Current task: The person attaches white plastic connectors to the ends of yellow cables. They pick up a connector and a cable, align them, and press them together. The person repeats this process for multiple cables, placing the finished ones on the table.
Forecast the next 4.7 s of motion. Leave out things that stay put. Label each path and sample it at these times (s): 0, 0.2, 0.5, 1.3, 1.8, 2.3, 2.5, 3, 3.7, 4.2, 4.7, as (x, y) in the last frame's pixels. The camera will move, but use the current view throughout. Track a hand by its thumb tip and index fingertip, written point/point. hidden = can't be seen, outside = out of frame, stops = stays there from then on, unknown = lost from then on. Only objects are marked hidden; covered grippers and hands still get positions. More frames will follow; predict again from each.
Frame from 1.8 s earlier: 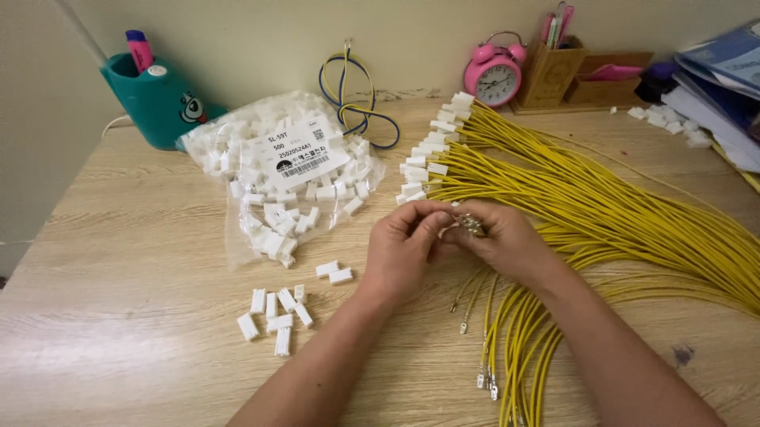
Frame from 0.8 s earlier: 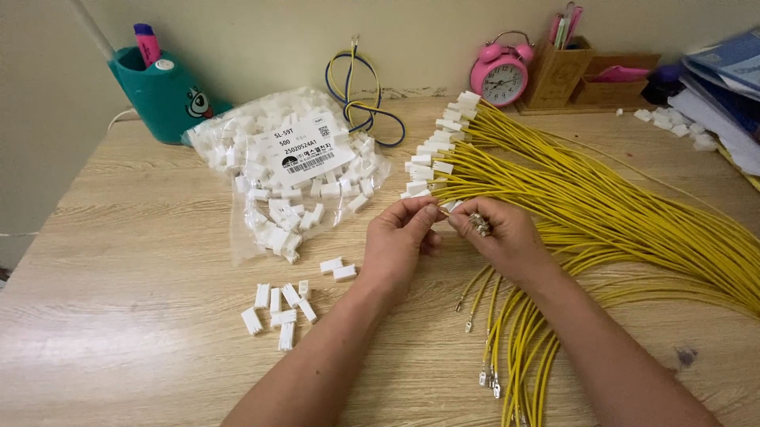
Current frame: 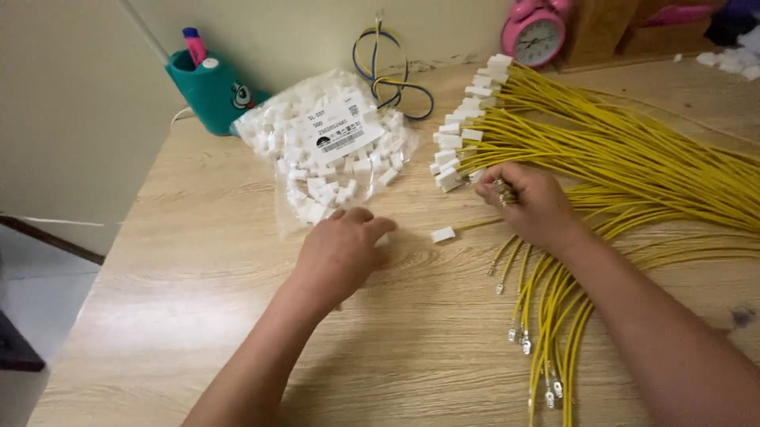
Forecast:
bunch of yellow cables with metal terminals: (506, 192) (503, 194) (504, 190) (514, 188) (514, 188) (521, 189) (523, 192) (519, 193) (510, 197) stops
white plastic connector: (389, 214) (393, 207) (399, 194) (442, 181) (445, 184) (449, 185) (451, 189) (449, 189) (444, 187) (455, 190) (459, 182)
white plastic connector: (379, 204) (383, 195) (391, 181) (427, 178) (423, 179) (421, 190) (423, 192) (424, 191) (426, 188) (438, 193) (426, 182)
left hand: (382, 255)/(390, 226) (378, 248)/(384, 233) (397, 182)/(398, 186) (440, 184)/(442, 163) (434, 184)/(441, 170) (445, 191)/(440, 174) (446, 196)/(442, 174) (447, 197)/(442, 164) (442, 193)/(441, 157) (451, 195)/(454, 163) (441, 182)/(442, 155)
right hand: (479, 188)/(481, 184) (481, 189)/(481, 183) (482, 186)/(483, 177) (484, 169)/(480, 175) (482, 171)/(479, 177) (486, 172)/(482, 183) (486, 173)/(486, 186) (485, 178)/(487, 189) (485, 185)/(486, 189) stops

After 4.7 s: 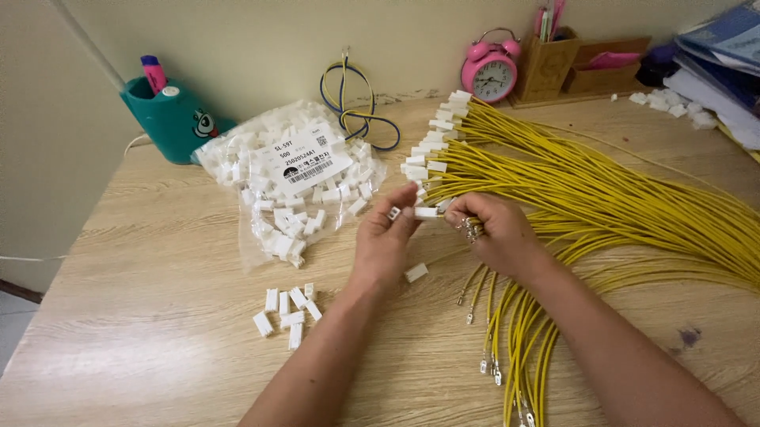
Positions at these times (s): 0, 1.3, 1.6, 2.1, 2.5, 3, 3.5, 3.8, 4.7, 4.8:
white plastic connector: (426, 212) (429, 220) (430, 221) (417, 215) (422, 228) (427, 243) (432, 258) stops
white plastic connector: (394, 213) hidden hidden (387, 213) hidden hidden hidden (395, 209) (414, 211) (402, 223)
left hand: (410, 212)/(410, 187) (416, 210)/(427, 222) (417, 209)/(430, 228) (409, 208)/(413, 197) (456, 224)/(461, 209) (445, 217)/(449, 208) (402, 211)/(396, 192) (399, 212)/(406, 196) (415, 210)/(418, 207) (395, 212)/(404, 198)
right hand: (449, 217)/(449, 218) (446, 221)/(446, 227) (444, 224)/(443, 227) (444, 213)/(441, 210) (443, 232)/(428, 218) (448, 237)/(436, 223) (448, 212)/(444, 213) stops

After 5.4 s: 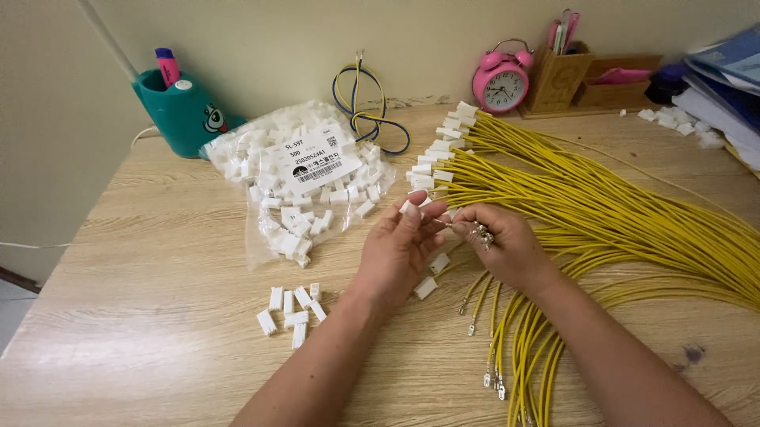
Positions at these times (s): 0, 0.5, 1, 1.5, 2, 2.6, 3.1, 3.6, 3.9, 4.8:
white plastic connector: (408, 209) (428, 220) (433, 218) (429, 216) (434, 220) (442, 225) (440, 227) (436, 224) (437, 228) (432, 220)
left hand: (414, 208)/(422, 196) (427, 233)/(433, 201) (427, 223)/(429, 211) (422, 221)/(423, 207) (423, 215)/(425, 208) (432, 222)/(431, 216) (439, 225)/(434, 218) (432, 222)/(427, 216) (434, 226)/(429, 219) (420, 214)/(426, 212)

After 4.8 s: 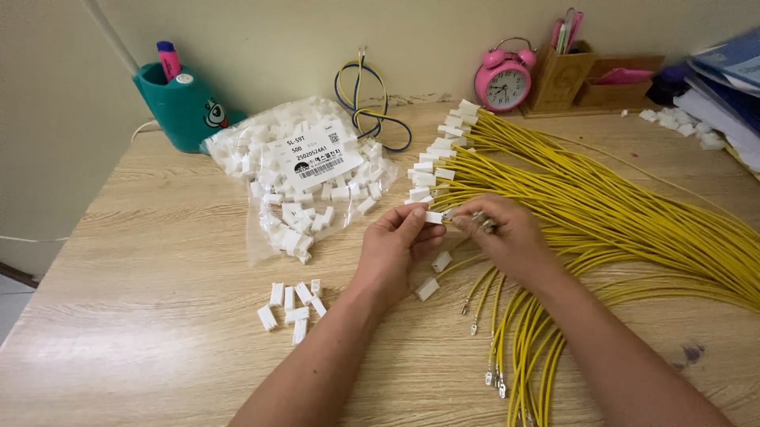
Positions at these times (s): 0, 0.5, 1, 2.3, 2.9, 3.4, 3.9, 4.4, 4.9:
bunch of yellow cables with metal terminals: (484, 222) (506, 207) (477, 225) (481, 227) (475, 228) (495, 215) (490, 219) (497, 216) (493, 226)
white plastic connector: (433, 217) (430, 235) hidden (435, 262) stops
white plastic connector: (318, 306) (318, 306) (318, 306) (318, 306) (377, 255) (402, 185) (416, 202) (425, 205) (424, 213)
left hand: (421, 210)/(428, 209) (427, 217)/(428, 209) (463, 222)/(462, 208) (339, 327)/(324, 267) (377, 266)/(383, 249) (398, 193)/(397, 173) (409, 204)/(410, 189) (421, 211)/(417, 201) (415, 213)/(426, 202)
right hand: (458, 215)/(456, 213) (476, 213)/(476, 225) (453, 237)/(455, 241) (454, 230)/(454, 226) (448, 226)/(448, 224) (465, 206)/(463, 222) (462, 213)/(456, 216) (467, 200)/(459, 210) (459, 210)/(462, 225)

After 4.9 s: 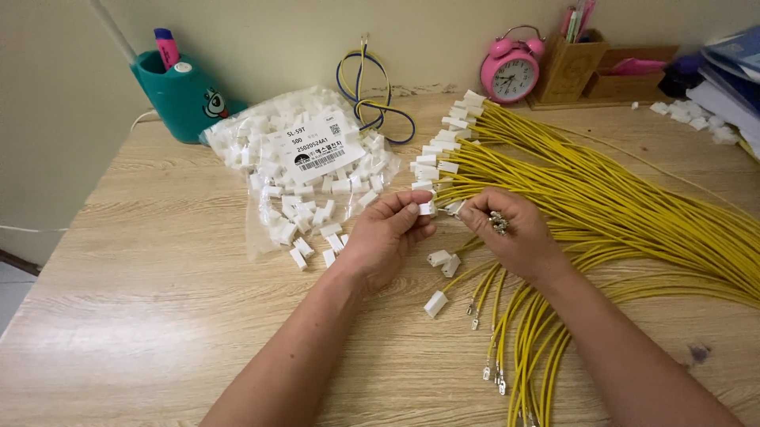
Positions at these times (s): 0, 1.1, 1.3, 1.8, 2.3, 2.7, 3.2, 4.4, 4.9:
bunch of yellow cables with metal terminals: (498, 222) (488, 225) (483, 228) (485, 230) (484, 229) (476, 223) (466, 216) (505, 205) (508, 199)
white plastic connector: (426, 208) (430, 213) (439, 218) (439, 216) (444, 219) (437, 213) (440, 194) (443, 246) (443, 246)
left hand: (418, 208)/(429, 196) (424, 210)/(426, 201) (431, 215)/(435, 206) (432, 214)/(433, 205) (438, 216)/(440, 209) (401, 199)/(400, 180) (352, 245)/(366, 229) (360, 251)/(356, 247) (359, 236)/(364, 237)
right hand: (463, 206)/(465, 220) (460, 214)/(461, 222) (457, 221)/(458, 225) (459, 216)/(458, 221) (457, 219)/(458, 226) (455, 217)/(455, 216) (464, 218)/(456, 199) (464, 215)/(473, 210) (473, 207)/(472, 200)

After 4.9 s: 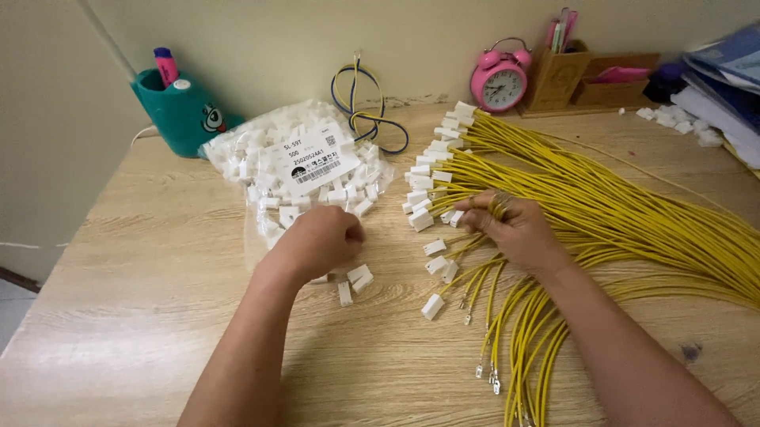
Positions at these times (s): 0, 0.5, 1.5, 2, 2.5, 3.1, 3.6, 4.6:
bunch of yellow cables with metal terminals: (499, 204) (481, 204) (495, 216) (504, 212) (510, 214) (507, 215) (494, 224) (487, 234)
white plastic connector: hidden hidden (426, 193) (418, 197) (428, 200) (429, 208) (426, 210) (439, 219)
left hand: (356, 243)/(360, 244) (429, 207)/(439, 202) (427, 206)/(433, 193) (415, 200)/(424, 180) (420, 204)/(427, 187) (426, 210)/(430, 183) (430, 217)/(430, 187) (442, 220)/(444, 199)
right hand: (466, 213)/(465, 206) (458, 211)/(457, 209) (460, 207)/(458, 203) (469, 194)/(464, 198) (472, 192)/(464, 203) (468, 198)/(464, 211) (460, 210)/(459, 220) (458, 217)/(456, 223)

